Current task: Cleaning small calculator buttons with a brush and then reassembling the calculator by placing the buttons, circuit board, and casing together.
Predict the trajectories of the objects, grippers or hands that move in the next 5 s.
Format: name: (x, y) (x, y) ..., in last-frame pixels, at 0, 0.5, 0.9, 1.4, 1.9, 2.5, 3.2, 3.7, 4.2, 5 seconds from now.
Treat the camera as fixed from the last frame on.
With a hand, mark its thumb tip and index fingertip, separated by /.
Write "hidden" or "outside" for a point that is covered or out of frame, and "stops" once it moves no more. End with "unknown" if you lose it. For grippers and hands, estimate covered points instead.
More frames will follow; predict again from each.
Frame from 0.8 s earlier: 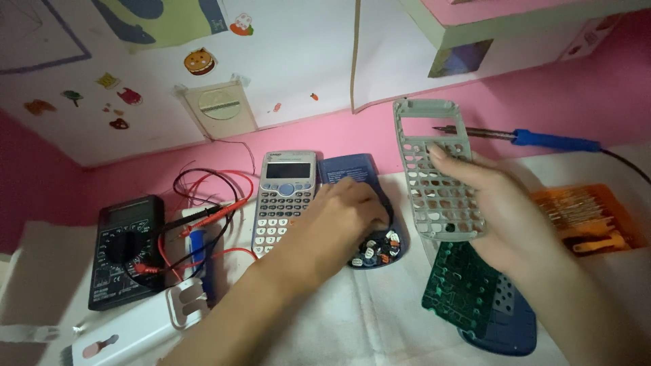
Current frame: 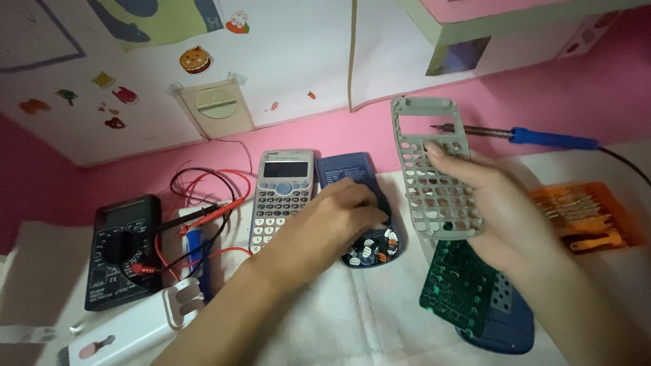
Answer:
pile of small calculator buttons: (372, 246) (386, 246) (374, 250) (387, 245) (387, 247) (372, 248) (374, 245) stops
left hand: (375, 228)/(383, 223) (371, 234)/(391, 224) (358, 218)/(367, 217) (384, 238)/(390, 219) (379, 237)/(382, 231) (354, 220)/(373, 227) (348, 231)/(384, 210) (369, 214)/(377, 212) (366, 208)/(375, 213) (340, 224)/(365, 224)

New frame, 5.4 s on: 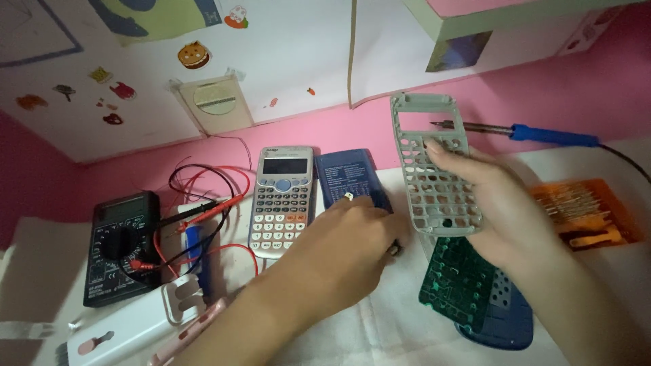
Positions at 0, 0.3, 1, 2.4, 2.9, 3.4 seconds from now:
left hand: (378, 247)/(396, 251) (378, 247)/(392, 253) (385, 255)/(403, 252) (372, 216)/(375, 206) (324, 199)/(346, 201) (329, 197)/(345, 199)

